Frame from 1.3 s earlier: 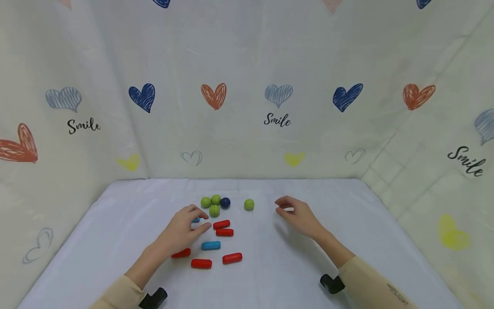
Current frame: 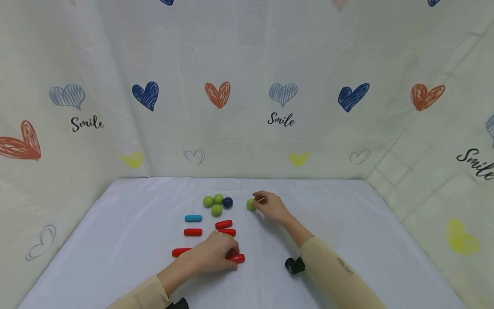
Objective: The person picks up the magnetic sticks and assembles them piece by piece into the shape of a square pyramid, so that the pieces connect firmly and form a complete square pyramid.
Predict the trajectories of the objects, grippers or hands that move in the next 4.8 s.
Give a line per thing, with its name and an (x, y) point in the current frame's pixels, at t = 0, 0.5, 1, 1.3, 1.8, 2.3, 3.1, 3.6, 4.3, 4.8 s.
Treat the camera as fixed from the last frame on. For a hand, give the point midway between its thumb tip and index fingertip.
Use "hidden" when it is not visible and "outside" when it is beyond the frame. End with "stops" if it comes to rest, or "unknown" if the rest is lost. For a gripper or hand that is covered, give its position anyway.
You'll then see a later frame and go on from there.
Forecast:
green magnetic ball: (252, 204) (251, 205) (257, 210) (261, 213) stops
red magnetic stick: (236, 258) (239, 255) (241, 237) (241, 227) (244, 222) (247, 219) stops
left hand: (245, 264) (247, 260) (250, 241) (249, 231) (252, 225) (254, 221) (255, 219) (246, 213) (227, 206) (227, 209)
right hand: (259, 200) (256, 204) (262, 210) (266, 213) (268, 217) stops

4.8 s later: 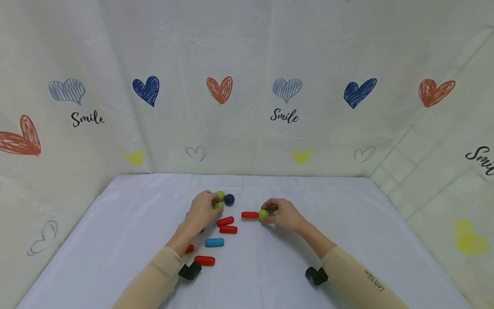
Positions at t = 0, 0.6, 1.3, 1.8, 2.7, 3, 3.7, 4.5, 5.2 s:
green magnetic ball: (264, 215) (264, 215) (264, 214) (264, 214) (262, 212) (262, 212) (271, 214) (276, 223) (275, 224)
red magnetic stick: (249, 215) (250, 215) (250, 214) (250, 214) (249, 213) (248, 211) (258, 211) (265, 213) (264, 214)
green magnetic ball: (218, 205) (219, 209) (221, 209) (225, 207) (234, 210) (235, 211) (245, 207) (255, 205) (255, 205)
left hand: (229, 206) (230, 209) (231, 210) (234, 208) (242, 210) (243, 210) (239, 211) (236, 218) (235, 221)
right hand: (269, 216) (269, 216) (269, 215) (268, 215) (267, 213) (266, 213) (275, 216) (278, 208) (268, 207)

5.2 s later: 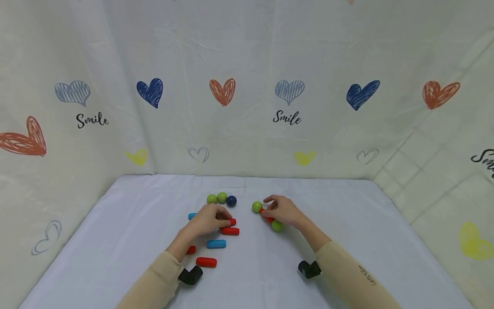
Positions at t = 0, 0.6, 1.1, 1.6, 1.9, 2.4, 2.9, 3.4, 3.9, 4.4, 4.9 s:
green magnetic ball: (277, 226) (277, 230) (276, 233) (271, 236) stops
red magnetic stick: (266, 215) (268, 219) (269, 221) (268, 224) stops
green magnetic ball: (257, 207) (261, 208) (263, 209) stops
red magnetic stick: (230, 222) (231, 221) (234, 219) (240, 218) (245, 217) (251, 214) stops
left hand: (237, 223) (238, 221) (241, 219) (248, 219) (253, 217) (258, 215) (261, 212) (260, 212) (253, 206) (240, 198) (224, 194)

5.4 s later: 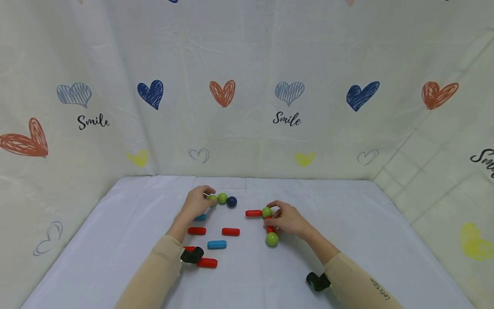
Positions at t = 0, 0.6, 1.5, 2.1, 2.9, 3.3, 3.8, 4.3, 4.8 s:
green magnetic ball: (267, 213) (268, 213) (268, 212) (268, 212) (268, 212) (269, 212) (269, 211) (274, 213) (280, 220)
red magnetic stick: (254, 213) (255, 213) (255, 213) (255, 212) (255, 212) (256, 212) (256, 212) (261, 212) (269, 212)
green magnetic ball: (212, 199) (212, 201) (220, 203) (233, 211) (242, 212) (242, 213) (242, 212) (248, 209) (258, 205)
left hand: (221, 197) (221, 199) (229, 203) (242, 210) (251, 212) (251, 211) (243, 214) (241, 222) (237, 226)
right hand: (272, 216) (274, 216) (274, 216) (274, 216) (274, 216) (274, 216) (274, 210) (279, 214) (286, 220)

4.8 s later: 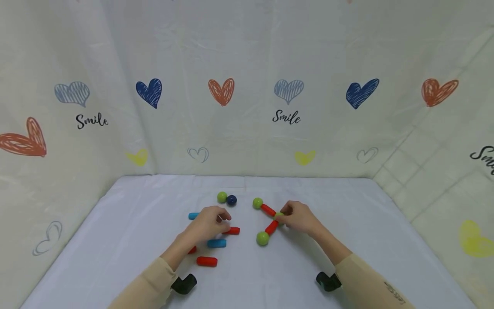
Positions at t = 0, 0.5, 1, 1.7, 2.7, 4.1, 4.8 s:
green magnetic ball: (262, 239) (253, 235) (253, 234) (251, 237) (244, 240) stops
red magnetic stick: (272, 227) (267, 229) (266, 228) (266, 233) (260, 239) (257, 241) (257, 241)
green magnetic ball: (279, 218) (279, 224) (279, 224) (279, 230) (275, 239) stops
red magnetic stick: (269, 210) (270, 212) (270, 211) (272, 215) (271, 222) stops
green magnetic ball: (258, 203) (264, 202) (263, 203) (268, 207) (268, 213) stops
red magnetic stick: (231, 231) (231, 231) (231, 230) (232, 228) (245, 216) (254, 215) (254, 214)
left hand: (237, 225) (237, 229) (237, 230) (237, 228) (251, 218) (257, 214) (241, 205)
right hand: (286, 218) (283, 216) (277, 209) (277, 211) (276, 217) stops

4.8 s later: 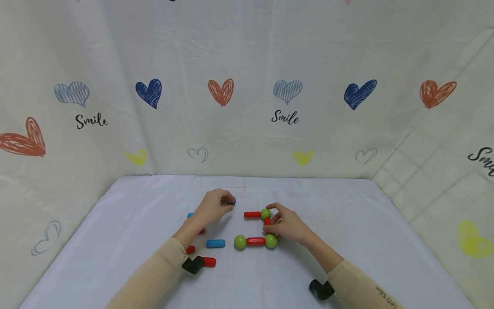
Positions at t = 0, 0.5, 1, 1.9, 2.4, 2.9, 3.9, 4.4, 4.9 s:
green magnetic ball: (221, 197) (221, 197) (221, 197) (218, 197) (219, 200) (229, 210) (238, 213) stops
left hand: (240, 205) (230, 196) (231, 198) (228, 197) (228, 201) (239, 211) (247, 213) (240, 214) (234, 223)

